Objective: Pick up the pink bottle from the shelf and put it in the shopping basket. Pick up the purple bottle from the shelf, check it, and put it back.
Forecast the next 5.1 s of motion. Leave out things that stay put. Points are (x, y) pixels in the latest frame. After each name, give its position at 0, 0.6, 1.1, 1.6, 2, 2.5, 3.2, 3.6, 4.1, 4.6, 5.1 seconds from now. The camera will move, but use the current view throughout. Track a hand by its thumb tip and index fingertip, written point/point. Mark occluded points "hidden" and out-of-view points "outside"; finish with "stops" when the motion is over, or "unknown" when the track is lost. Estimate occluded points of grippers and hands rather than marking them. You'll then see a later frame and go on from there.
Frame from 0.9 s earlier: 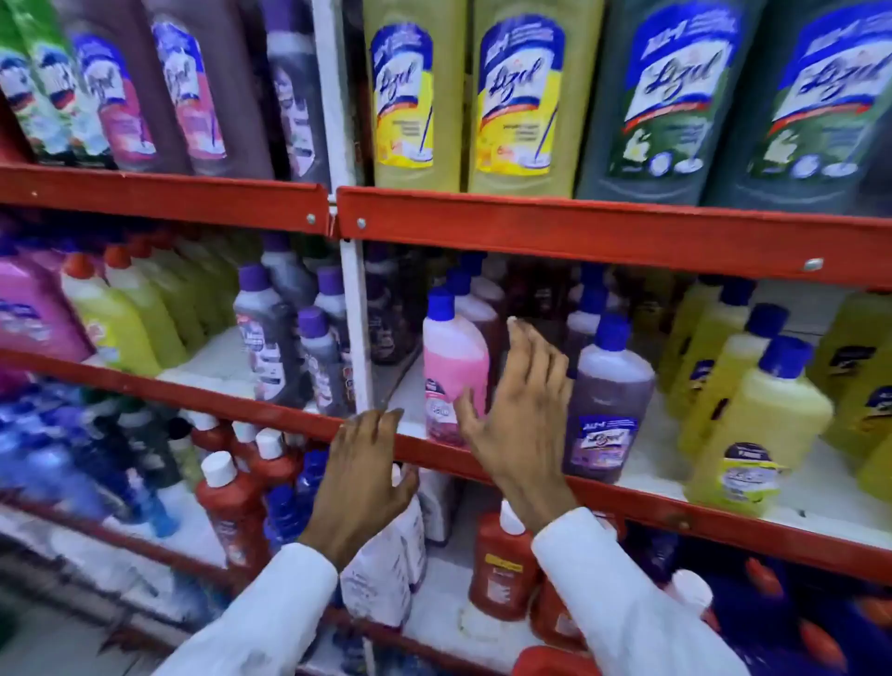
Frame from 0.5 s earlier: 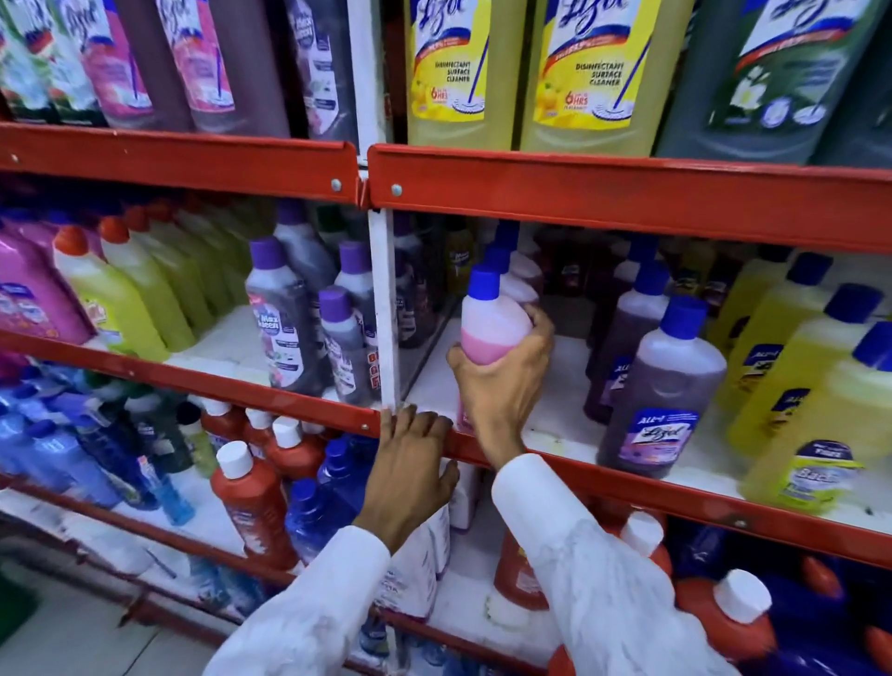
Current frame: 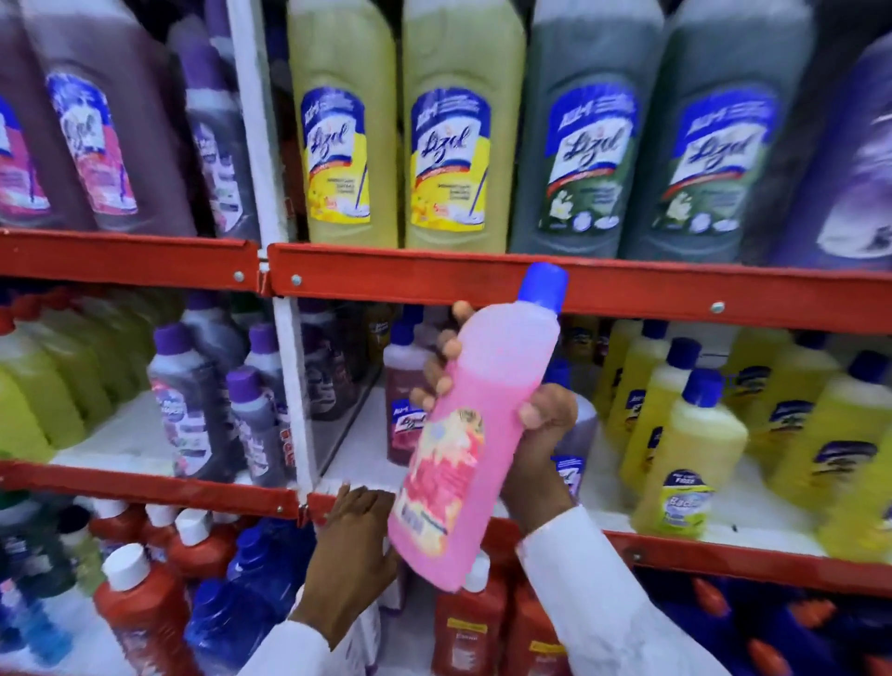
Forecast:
pink bottle with blue cap: (471, 432) (460, 385) (411, 412) (525, 558) outside outside outside stops
purple Lizol bottle: (573, 443) (573, 443) (573, 443) (573, 443) (573, 443) (573, 443) (573, 443) (549, 439) (634, 457) (618, 414) (545, 431)
left hand: (402, 533)/(404, 515) (391, 547)/(378, 502) (370, 535)/(356, 482) (538, 636)/(510, 568) outside outside (515, 557)/(495, 501) (501, 547)/(484, 514) (503, 556)/(486, 528) (502, 547)/(485, 521) (503, 547)/(489, 515)
right hand: (518, 425)/(447, 355) (409, 367)/(492, 316) (373, 401)/(440, 362) (490, 574)/(531, 490) outside outside (584, 524)/(609, 478) (509, 448)/(581, 413) (689, 450)/(591, 370) (560, 407)/(654, 363) (498, 424)/(574, 397)

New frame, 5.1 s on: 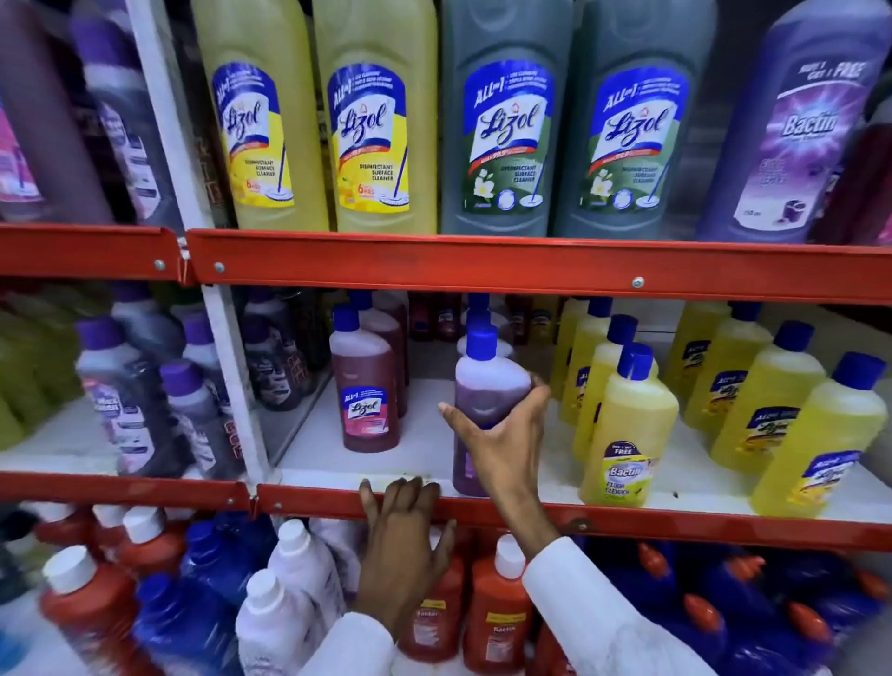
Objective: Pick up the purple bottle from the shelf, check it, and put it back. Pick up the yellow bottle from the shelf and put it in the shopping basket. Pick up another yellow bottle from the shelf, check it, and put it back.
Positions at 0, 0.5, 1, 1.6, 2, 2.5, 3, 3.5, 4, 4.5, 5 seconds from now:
yellow Bactin bottle: (627, 429) (627, 429) (627, 429) (728, 429) (832, 450) (772, 456) outside outside outside hidden hidden
yellow Lizol bottle: (819, 439) (819, 439) (819, 439) (819, 439) (819, 439) (819, 439) (819, 439) (819, 439) (819, 439) (802, 432) outside
left hand: (453, 526)/(441, 497) (452, 522)/(440, 490) (545, 531)/(545, 495) (577, 547)/(572, 509) (573, 549)/(572, 508) (650, 578)/(630, 491) outside outside outside/(683, 662) (687, 533)/(659, 501) (687, 528)/(663, 506)
right hand: (440, 406)/(517, 377) (446, 418)/(518, 384) (622, 475)/(674, 459) (700, 427)/(699, 377) (824, 434)/(720, 372) (701, 448)/(755, 403) outside/(687, 664) outside (770, 655)/(760, 640) (758, 457)/(851, 433) outside/(890, 390)

